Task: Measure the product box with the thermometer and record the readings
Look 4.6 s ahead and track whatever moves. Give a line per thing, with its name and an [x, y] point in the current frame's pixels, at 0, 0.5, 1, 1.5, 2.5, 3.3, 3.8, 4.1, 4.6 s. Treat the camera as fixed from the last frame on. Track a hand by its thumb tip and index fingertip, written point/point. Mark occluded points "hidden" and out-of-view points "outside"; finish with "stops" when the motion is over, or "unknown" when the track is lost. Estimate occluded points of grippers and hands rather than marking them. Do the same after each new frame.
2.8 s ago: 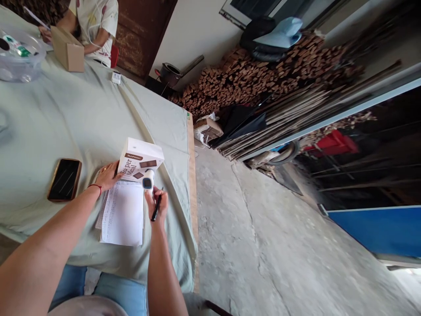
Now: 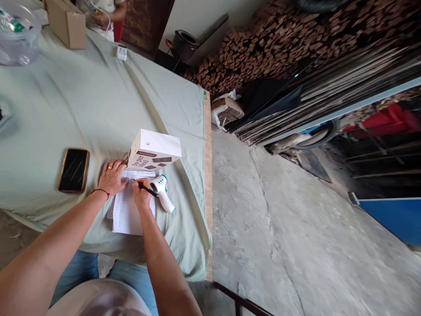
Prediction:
white and blue infrared thermometer: [162, 191] [162, 191] [162, 191] [161, 185] [171, 164] [165, 152] [166, 152] [161, 173] [160, 188]
black pen: [147, 189] [148, 189] [148, 189] [163, 207] [183, 190] [176, 175] [177, 176] [175, 194] [165, 211]
right hand: [137, 182]/[137, 184] [137, 181]/[138, 184] [138, 180]/[139, 184] [159, 186]/[155, 183] [170, 173]/[172, 173] [164, 160]/[168, 162] [164, 159]/[169, 164] [160, 179]/[167, 180] [162, 192]/[162, 187]

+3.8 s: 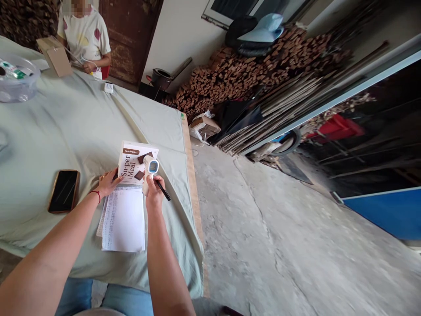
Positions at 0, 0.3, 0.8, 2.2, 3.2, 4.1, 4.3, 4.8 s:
white and blue infrared thermometer: [151, 169] [149, 188] [149, 202] [152, 209] [152, 209] [152, 209] [152, 209] [149, 203]
black pen: [162, 190] [162, 207] [155, 225] [138, 206] [139, 205] [138, 205] [138, 206] [155, 219]
left hand: [122, 176]/[121, 169] [122, 181]/[121, 170] [117, 193]/[119, 180] [118, 198]/[119, 189] [117, 198]/[118, 189] [117, 197]/[118, 189] [117, 197]/[118, 189] [120, 189]/[119, 175]
right hand: [149, 175]/[155, 179] [147, 194]/[155, 194] [150, 207]/[151, 202] [127, 199]/[126, 201] [129, 198]/[128, 201] [129, 197]/[130, 201] [129, 197]/[129, 201] [146, 210]/[154, 208]

